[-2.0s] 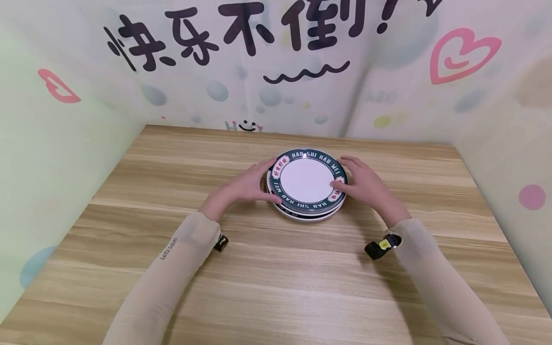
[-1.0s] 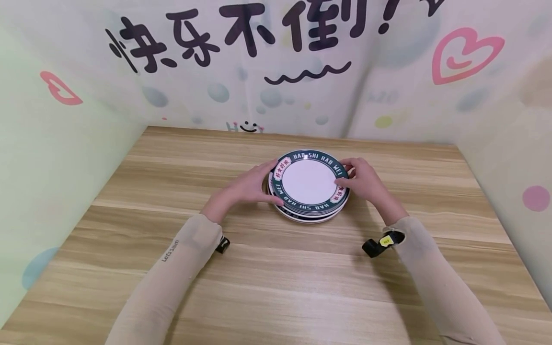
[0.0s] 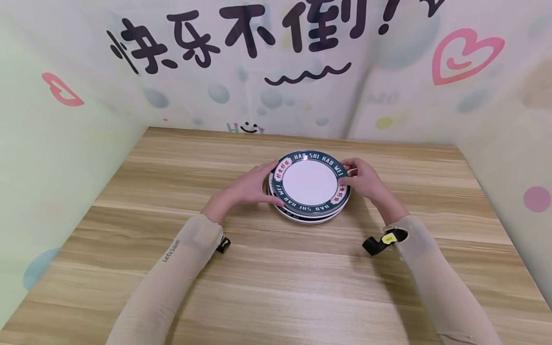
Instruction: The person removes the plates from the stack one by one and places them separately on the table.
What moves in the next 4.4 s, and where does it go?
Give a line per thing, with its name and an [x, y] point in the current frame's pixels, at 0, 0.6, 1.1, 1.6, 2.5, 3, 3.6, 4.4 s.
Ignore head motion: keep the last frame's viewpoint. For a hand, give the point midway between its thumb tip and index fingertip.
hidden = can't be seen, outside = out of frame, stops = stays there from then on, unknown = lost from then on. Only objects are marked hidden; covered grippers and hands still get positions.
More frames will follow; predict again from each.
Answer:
white plate with green lettered rim: [310, 181] [310, 182] [311, 181] [311, 181] [310, 181] [310, 182] [316, 167] [333, 157]
right hand: [339, 171] [341, 171] [341, 170] [343, 167] [344, 170] [343, 172] [349, 164] [367, 157]

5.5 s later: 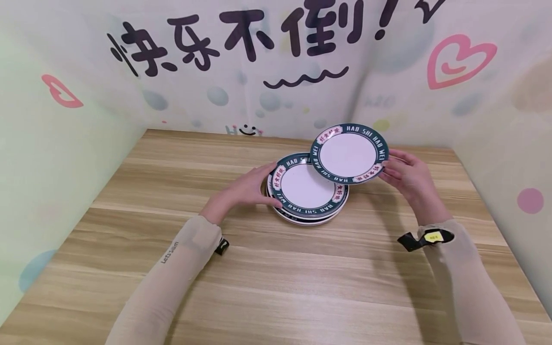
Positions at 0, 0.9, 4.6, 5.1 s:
white plate with green lettered rim: [348, 153] [367, 151] [435, 160] [440, 164]
right hand: [383, 157] [401, 155] [464, 172] [467, 176]

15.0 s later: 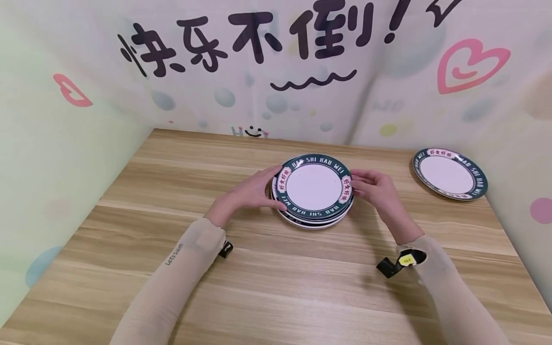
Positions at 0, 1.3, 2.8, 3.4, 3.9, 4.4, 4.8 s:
white plate with green lettered rim: [314, 186] [319, 183] [333, 171] [340, 165] [352, 159] [365, 156] [374, 156]
right hand: [350, 177] [355, 175] [368, 166] [375, 163] [386, 158] [399, 159] [406, 160]

